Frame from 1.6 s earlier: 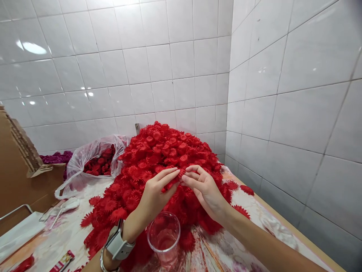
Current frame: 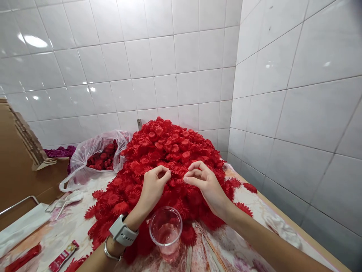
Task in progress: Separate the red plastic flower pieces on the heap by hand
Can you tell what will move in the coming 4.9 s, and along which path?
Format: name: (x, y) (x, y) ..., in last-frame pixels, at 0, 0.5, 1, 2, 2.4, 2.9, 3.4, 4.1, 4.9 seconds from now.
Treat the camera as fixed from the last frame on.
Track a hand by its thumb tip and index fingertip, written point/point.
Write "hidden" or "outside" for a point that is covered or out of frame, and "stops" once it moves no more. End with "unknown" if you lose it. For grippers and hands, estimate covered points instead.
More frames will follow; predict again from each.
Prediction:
stack of red plastic flower pieces: (170, 173) (166, 170) (175, 169) (183, 176) (184, 177) (165, 170) (162, 164) (184, 174) (168, 170)
left hand: (171, 172)/(172, 177) (163, 170)/(167, 173) (173, 172)/(177, 171) (184, 179)/(185, 179) (184, 178)/(185, 179) (162, 168)/(164, 170) (162, 164)/(162, 166) (183, 180)/(186, 177) (170, 170)/(171, 173)
right hand: (184, 178)/(192, 172) (180, 185)/(186, 179) (183, 178)/(186, 177) (185, 176)/(193, 173) (185, 175)/(193, 173) (180, 185)/(189, 179) (189, 169)/(195, 167) (185, 176)/(191, 170) (182, 180)/(190, 172)

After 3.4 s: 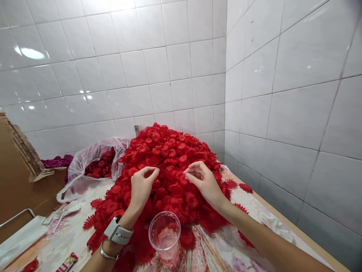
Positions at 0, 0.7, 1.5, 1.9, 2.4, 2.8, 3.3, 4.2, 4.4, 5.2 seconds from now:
stack of red plastic flower pieces: (159, 169) (181, 179) (166, 175) (164, 174) (173, 174) (180, 177) (181, 178) (183, 180) (183, 180) (179, 179)
left hand: (160, 170)/(160, 172) (181, 184)/(184, 182) (167, 175)/(169, 178) (162, 173)/(164, 175) (172, 176)/(173, 176) (178, 182)/(182, 178) (179, 182)/(185, 181) (182, 185)/(188, 181) (181, 184)/(186, 182) (178, 182)/(181, 184)
right hand: (186, 174)/(191, 171) (182, 181)/(188, 175) (179, 185)/(187, 176) (176, 192)/(181, 183) (185, 180)/(185, 176) (183, 178)/(189, 172) (182, 181)/(190, 174) (184, 179)/(192, 175) (182, 181)/(192, 177) (181, 183)/(185, 175)

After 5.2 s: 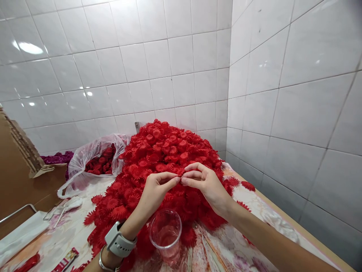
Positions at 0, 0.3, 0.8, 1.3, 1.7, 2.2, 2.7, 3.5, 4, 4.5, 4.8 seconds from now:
stack of red plastic flower pieces: (180, 176) (175, 176) (156, 162) (168, 166) (176, 170) (175, 170) (174, 168) (175, 170) (175, 171) (176, 171) (172, 169)
left hand: (179, 179)/(182, 181) (173, 175)/(178, 178) (156, 163)/(157, 163) (165, 170)/(168, 165) (174, 175)/(176, 171) (173, 175)/(176, 171) (174, 172)/(173, 166) (175, 174)/(175, 172) (175, 174)/(176, 172) (176, 176)/(177, 174) (172, 170)/(171, 163)
right hand: (182, 180)/(187, 172) (181, 181)/(189, 175) (188, 172)/(187, 167) (172, 167)/(176, 162) (175, 173)/(182, 167) (180, 167)/(184, 165) (175, 175)/(181, 167) (177, 172)/(183, 168) (176, 173)/(181, 168) (178, 170)/(183, 166) (176, 173)/(182, 167)

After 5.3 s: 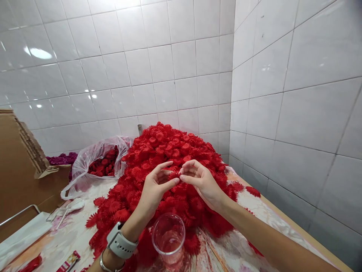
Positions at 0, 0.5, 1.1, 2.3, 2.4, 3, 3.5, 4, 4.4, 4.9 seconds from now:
stack of red plastic flower pieces: (176, 175) (175, 175) (180, 177) (179, 176) (179, 176) (164, 172) (170, 170) (179, 174) (178, 175) (176, 175)
left hand: (179, 179)/(173, 164) (178, 179)/(172, 165) (181, 181)/(182, 174) (179, 178)/(181, 177) (178, 178)/(179, 178) (162, 171)/(164, 174) (168, 171)/(169, 171) (178, 179)/(181, 176) (178, 177)/(179, 176) (175, 175)/(176, 178)
right hand: (181, 178)/(186, 171) (180, 177)/(182, 169) (181, 176)/(189, 171) (181, 177)/(187, 170) (179, 178)/(187, 169) (174, 192)/(181, 180) (181, 176)/(181, 174) (181, 175)/(187, 170) (181, 178)/(188, 173) (181, 178)/(190, 173)

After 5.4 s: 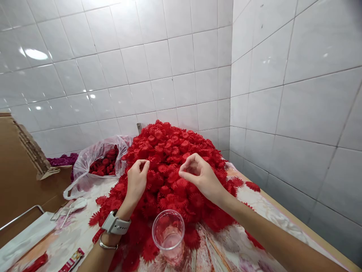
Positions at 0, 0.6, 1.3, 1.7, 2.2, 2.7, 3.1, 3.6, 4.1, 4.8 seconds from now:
stack of red plastic flower pieces: (150, 162) (176, 172) (176, 174) (177, 174) (178, 174) (179, 175) (178, 176) (179, 180) (175, 177) (170, 167)
left hand: (151, 163)/(152, 165) (176, 174)/(176, 175) (175, 174)/(175, 177) (177, 174)/(178, 178) (178, 174)/(182, 175) (179, 177)/(179, 180) (180, 179)/(178, 182) (181, 180)/(180, 183) (176, 177)/(175, 180) (170, 171)/(169, 166)
right hand: (181, 173)/(188, 169) (178, 174)/(185, 171) (179, 177)/(189, 171) (177, 177)/(187, 172) (182, 172)/(191, 168) (183, 169)/(189, 169) (180, 174)/(186, 171) (185, 169)/(192, 165) (202, 151)/(211, 152) (190, 165)/(197, 163)

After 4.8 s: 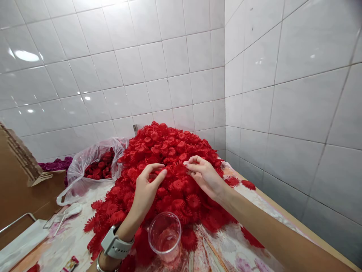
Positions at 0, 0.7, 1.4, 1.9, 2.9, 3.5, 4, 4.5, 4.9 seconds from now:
stack of red plastic flower pieces: (166, 168) (173, 175) hidden hidden hidden hidden hidden hidden hidden
clump of red plastic flower pieces: hidden hidden hidden hidden hidden (129, 166) (128, 164) (129, 167) (116, 172)
left hand: (166, 172)/(166, 168) (174, 177)/(173, 183) (162, 173)/(157, 167) (104, 157)/(109, 152) unknown
right hand: (186, 166)/(193, 164) (179, 171)/(184, 169) (188, 162)/(192, 158) (189, 162)/(192, 159) (188, 166)/(188, 166) (188, 171)/(186, 171) stops

